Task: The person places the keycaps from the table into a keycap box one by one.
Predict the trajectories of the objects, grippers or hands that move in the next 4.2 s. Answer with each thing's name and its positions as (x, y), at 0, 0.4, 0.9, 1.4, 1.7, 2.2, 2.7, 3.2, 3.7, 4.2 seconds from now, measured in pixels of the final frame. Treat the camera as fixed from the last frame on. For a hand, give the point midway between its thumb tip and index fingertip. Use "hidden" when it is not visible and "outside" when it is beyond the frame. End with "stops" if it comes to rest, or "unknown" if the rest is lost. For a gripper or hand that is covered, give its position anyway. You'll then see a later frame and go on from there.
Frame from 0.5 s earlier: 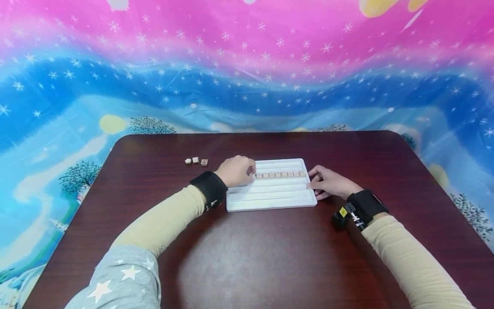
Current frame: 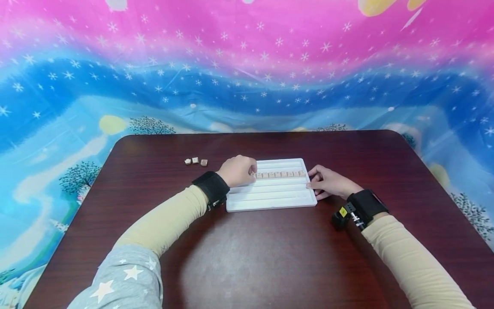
left hand: (256, 176) (256, 176) (263, 175) (263, 176) (258, 176) (259, 175) (257, 175) (246, 170) (218, 162) (189, 159)

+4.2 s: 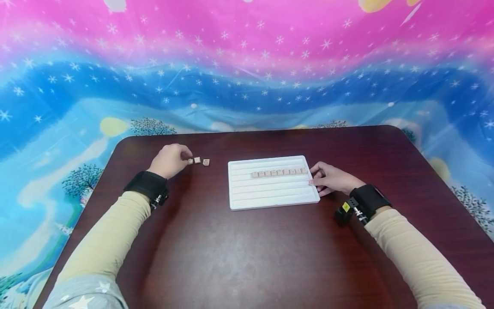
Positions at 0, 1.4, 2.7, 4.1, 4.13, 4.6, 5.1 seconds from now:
small beige keycap: (191, 161) (192, 160) (201, 166) (224, 163) (225, 163) (240, 168) (246, 172)
left hand: (191, 159) (195, 162) (205, 166) (229, 165) (230, 165) (245, 169) (250, 173)

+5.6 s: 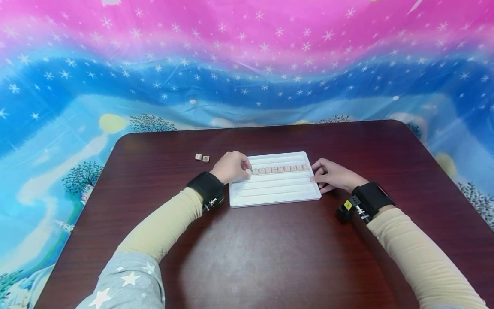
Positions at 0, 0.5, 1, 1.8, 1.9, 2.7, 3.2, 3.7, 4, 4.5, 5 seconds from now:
small beige keycap: (198, 156) (198, 156) (198, 156) (198, 156) (198, 156) (198, 157) (198, 158) (197, 158) (201, 155) (216, 158) (228, 162)
left hand: (253, 174) (252, 174) (252, 173) (252, 166) (251, 163) (214, 153) (201, 157) (202, 156) (205, 155) (221, 157) (232, 163)

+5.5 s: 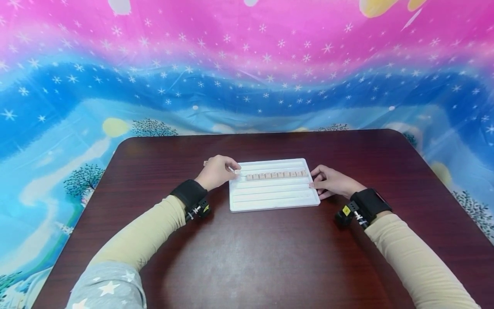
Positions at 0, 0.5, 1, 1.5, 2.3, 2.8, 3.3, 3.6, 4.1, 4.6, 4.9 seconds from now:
left hand: (241, 173) (245, 179) (246, 179) (246, 179) (241, 168) (219, 161) (212, 163) (212, 163) (211, 163) (215, 164) (219, 165)

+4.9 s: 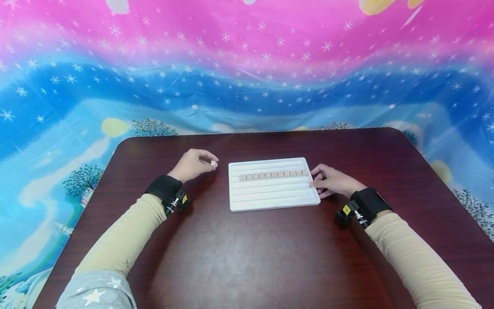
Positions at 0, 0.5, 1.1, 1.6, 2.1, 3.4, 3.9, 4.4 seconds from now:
small beige keycap: (214, 163) (223, 167) (225, 168) (229, 169) (230, 171) (237, 176) (237, 176) hidden
left hand: (218, 164) (227, 168) (231, 170) (233, 170) (236, 173) (241, 178) (241, 178) unknown

